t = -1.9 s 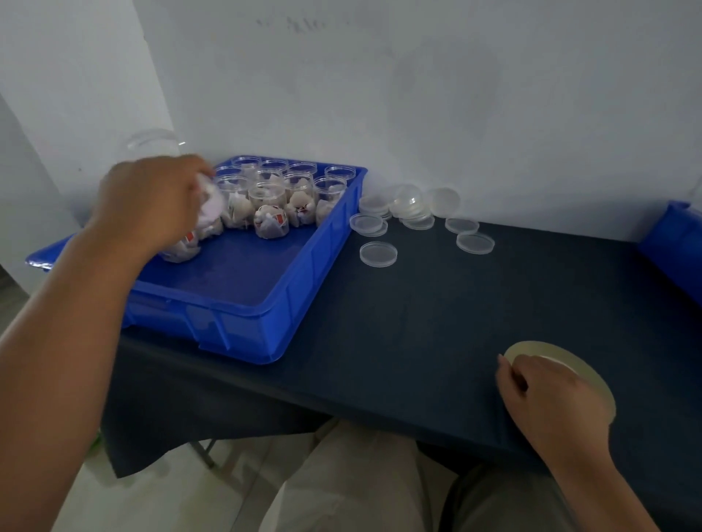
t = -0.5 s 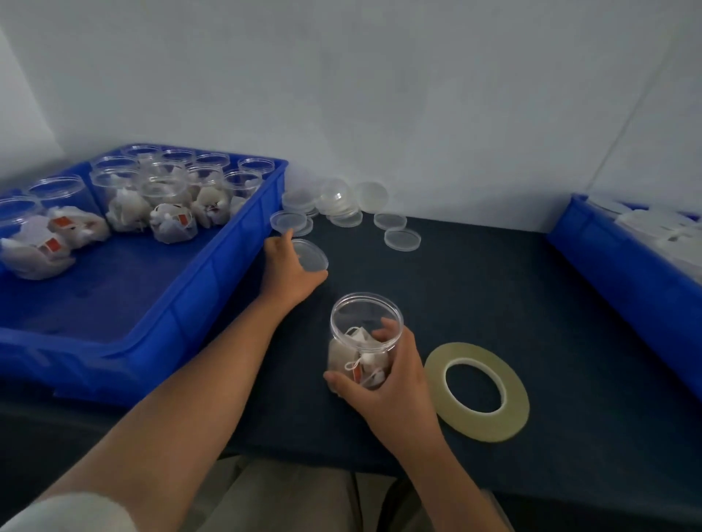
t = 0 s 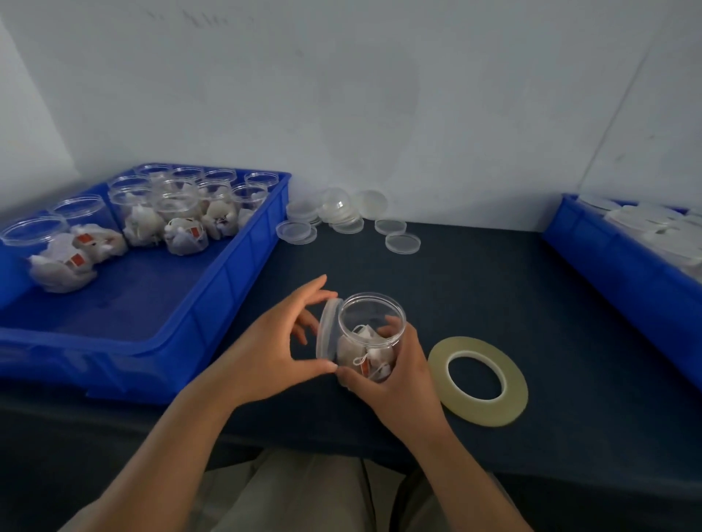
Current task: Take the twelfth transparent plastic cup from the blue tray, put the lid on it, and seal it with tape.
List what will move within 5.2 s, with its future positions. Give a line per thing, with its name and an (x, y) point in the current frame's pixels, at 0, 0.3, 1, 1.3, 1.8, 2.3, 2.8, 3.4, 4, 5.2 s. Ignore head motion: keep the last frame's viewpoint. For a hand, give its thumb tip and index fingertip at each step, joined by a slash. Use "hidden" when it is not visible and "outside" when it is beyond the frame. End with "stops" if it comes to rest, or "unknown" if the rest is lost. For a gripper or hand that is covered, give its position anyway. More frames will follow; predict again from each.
clear plastic cup with tea bags: (369, 339) (369, 339) (376, 347) (379, 352) (372, 355) (363, 359) (366, 359) (368, 359) (367, 362) (375, 357)
round translucent plastic lid: (328, 331) (329, 324) (383, 315) (387, 319) (389, 330) (372, 327) (380, 321) (384, 318) (380, 321) (374, 323)
yellowish tape roll: (477, 380) (477, 380) (477, 380) (477, 380) (477, 380) (477, 380) (477, 380) (477, 380) (479, 381) (458, 397)
left hand: (337, 369)/(328, 275) (340, 323)/(338, 287) (414, 351)/(401, 284) (407, 341)/(402, 283) (426, 370)/(413, 313) (393, 349)/(420, 316) (423, 334)/(383, 276) (411, 338)/(408, 274) (408, 346)/(419, 294) (446, 383)/(448, 381)
right hand: (335, 376)/(380, 320) (335, 376)/(378, 321) (337, 372)/(377, 316) (337, 372)/(379, 315) (338, 367)/(376, 322) (334, 381)/(367, 328) (336, 371)/(365, 320) (340, 378)/(369, 338) (411, 400)/(442, 337) (456, 417)/(448, 372)

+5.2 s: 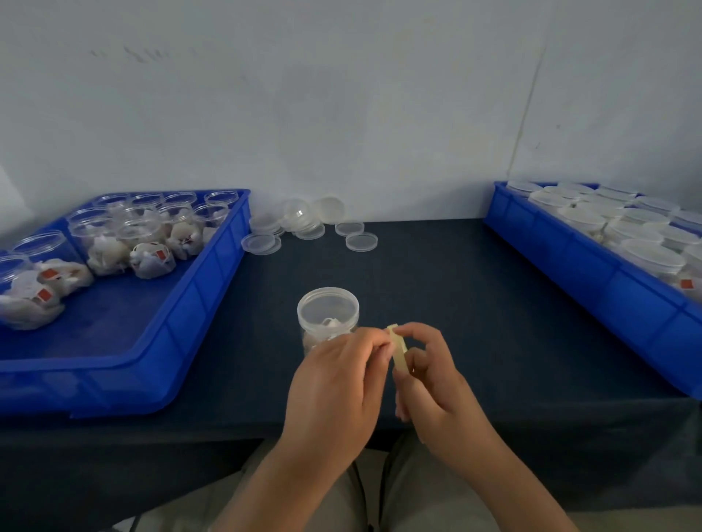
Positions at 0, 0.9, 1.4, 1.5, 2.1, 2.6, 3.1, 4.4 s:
clear plastic cup with tea bags: (327, 329) (327, 329) (350, 367) (355, 367) (361, 366) (349, 363) (350, 372) (343, 364)
round translucent plastic lid: (328, 308) (328, 308) (359, 324) (365, 326) (372, 333) (358, 322) (364, 331) (357, 325)
yellowish tape roll: (400, 356) (413, 344) (414, 361) (418, 362) (423, 368) (424, 370) (420, 355) (418, 358)
left hand: (387, 344)/(390, 344) (339, 336)/(288, 299) (359, 340)/(334, 286) (365, 341)/(345, 287) (400, 364)/(365, 318) (362, 331)/(348, 305) (355, 324)/(360, 304) (357, 325)/(351, 308)
right hand: (399, 372)/(391, 337) (405, 349)/(393, 356) (394, 356)/(389, 365) (395, 356)/(392, 369) (393, 363)/(392, 367) (403, 372)/(396, 343) (408, 355)/(403, 333) (408, 359)/(400, 325)

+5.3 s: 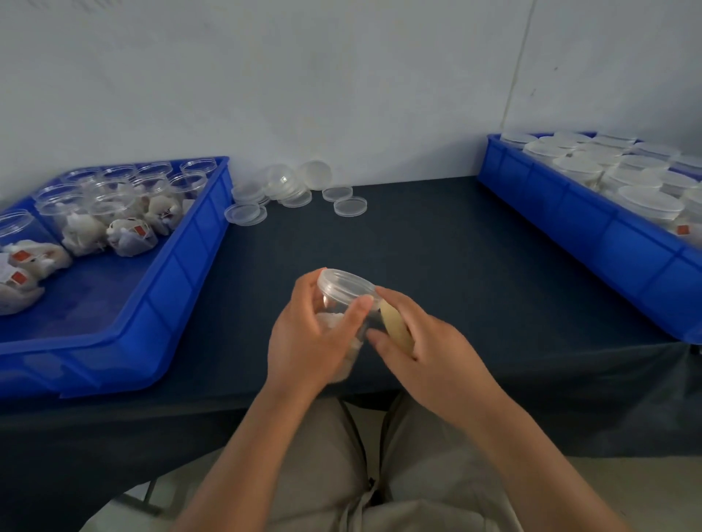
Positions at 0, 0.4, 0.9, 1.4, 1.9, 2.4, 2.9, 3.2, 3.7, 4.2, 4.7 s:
clear plastic cup with tea bags: (339, 327) (343, 332) (344, 344) (355, 336) (346, 324) (343, 321) (349, 339) (357, 332) (346, 325) (340, 329) (341, 331)
round translucent plastic lid: (349, 289) (359, 293) (360, 301) (371, 294) (351, 287) (358, 286) (363, 295) (369, 292) (360, 287) (357, 292) (352, 290)
yellowish tape roll: (399, 329) (411, 315) (415, 322) (422, 323) (401, 325) (431, 319) (417, 322) (416, 323) (412, 322) (417, 323) (418, 320)
left hand: (369, 296)/(337, 271) (345, 277)/(359, 280) (338, 279)/(366, 288) (339, 282)/(343, 266) (372, 302)/(334, 264) (362, 296)/(354, 265) (346, 280)/(366, 295) (362, 288)/(351, 266) (368, 279)/(350, 263) (346, 271)/(355, 268) (369, 308)/(350, 268)
right hand: (374, 330)/(377, 288) (399, 320)/(387, 286) (394, 327)/(383, 290) (390, 319)/(389, 288) (360, 354)/(382, 269) (407, 322)/(406, 271) (397, 316)/(386, 287) (396, 314)/(389, 285) (393, 325)/(389, 293) (399, 329)/(391, 321) (402, 322)/(387, 327)

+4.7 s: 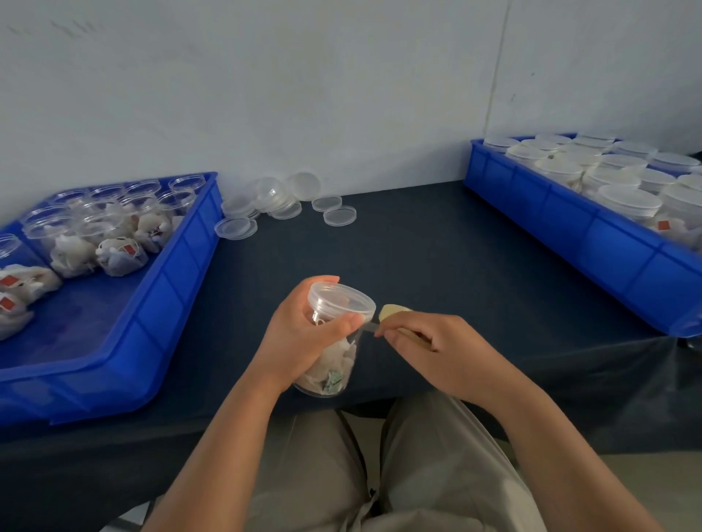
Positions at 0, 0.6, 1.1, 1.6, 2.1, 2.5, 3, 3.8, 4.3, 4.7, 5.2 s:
clear plastic cup with tea bags: (331, 342) (337, 336) (323, 325) (317, 355) (310, 340) (308, 340) (304, 342) (308, 343) (307, 343) (319, 344) (408, 282)
round translucent plastic lid: (341, 301) (350, 306) (334, 293) (315, 317) (308, 299) (305, 298) (304, 301) (306, 302) (306, 302) (316, 309) (423, 247)
yellowish tape roll: (407, 328) (412, 318) (415, 312) (428, 303) (416, 313) (413, 319) stops
left hand: (358, 318)/(339, 279) (382, 331)/(336, 276) (363, 312)/(320, 264) (345, 343)/(313, 296) (327, 314)/(300, 277) (324, 311)/(296, 276) (314, 316)/(304, 279) (315, 310)/(313, 283) (315, 312)/(310, 283) (337, 331)/(310, 280) (334, 337)/(323, 290)
right hand: (392, 330)/(377, 336) (390, 316)/(371, 319) (373, 302)/(363, 298) (384, 290)/(387, 299) (374, 327)/(378, 307) (335, 307)/(339, 307) (340, 311)/(338, 317) (324, 312)/(321, 299) (334, 305)/(320, 301) (307, 307)/(322, 271) (386, 279)/(406, 219)

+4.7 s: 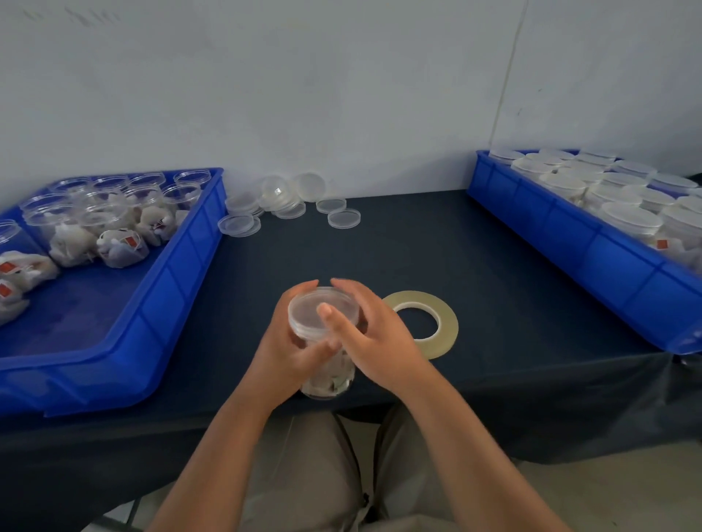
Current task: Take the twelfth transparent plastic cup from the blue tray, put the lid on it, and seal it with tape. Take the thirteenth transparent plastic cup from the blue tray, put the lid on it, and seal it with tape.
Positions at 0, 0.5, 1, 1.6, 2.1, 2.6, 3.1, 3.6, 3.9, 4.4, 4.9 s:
clear plastic cup with tea bags: (326, 346) (419, 288) (693, 204) hidden hidden hidden hidden hidden hidden hidden hidden
round translucent plastic lid: (324, 310) (435, 254) (695, 174) hidden hidden hidden hidden hidden hidden hidden hidden
clear plastic cup with tea bags: (117, 237) (117, 237) (117, 237) (117, 237) (117, 237) (117, 237) (117, 237) (117, 237) (117, 233) (124, 229) (244, 223)
left hand: (344, 333)/(317, 282) (341, 340)/(329, 292) (333, 337)/(347, 323) (338, 333)/(346, 328) (338, 332)/(348, 330) (335, 334)/(354, 328) (323, 317)/(330, 344) (173, 246)/(177, 265) (137, 248)/(129, 246) (122, 217)/(126, 232) (243, 213)/(230, 217)
right hand: (317, 308)/(330, 273) (398, 284)/(418, 226) (656, 214)/(689, 158) (643, 227)/(675, 213) (609, 223)/(644, 210) (547, 204)/(568, 183) (335, 321)/(337, 350) (312, 352)/(337, 373) (314, 355)/(341, 369) (312, 359)/(340, 371) (298, 345)/(321, 307)

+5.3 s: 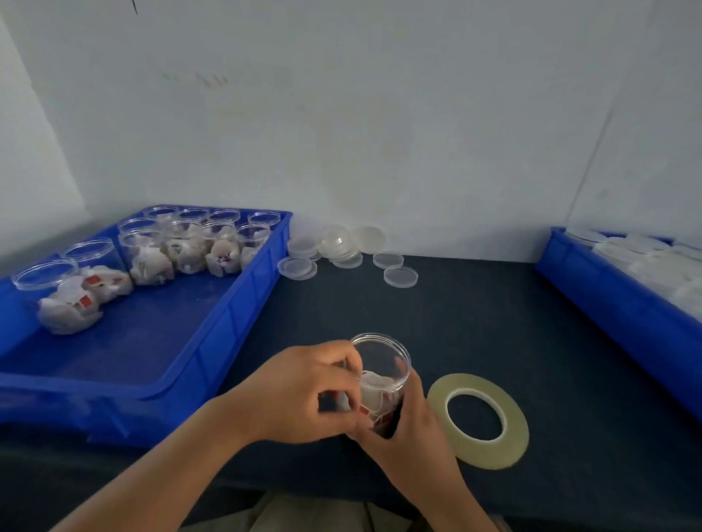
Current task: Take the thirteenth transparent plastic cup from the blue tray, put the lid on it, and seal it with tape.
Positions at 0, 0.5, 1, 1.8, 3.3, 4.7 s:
clear plastic cup with tea bags: (375, 385) (372, 379) (370, 379) (369, 387) (390, 400) (383, 409)
round translucent plastic lid: (400, 276) (400, 276) (393, 287) (318, 351) (388, 367) (381, 355)
left hand: (368, 418)/(354, 414) (379, 298)/(388, 285) (402, 303)/(390, 277) (306, 335)/(312, 320) (423, 424)/(414, 358) (421, 377)/(392, 318)
right hand: (339, 423)/(389, 356) (336, 432)/(384, 353) (335, 434)/(376, 353) (336, 431)/(380, 363) (346, 421)/(378, 371) (341, 421)/(374, 376)

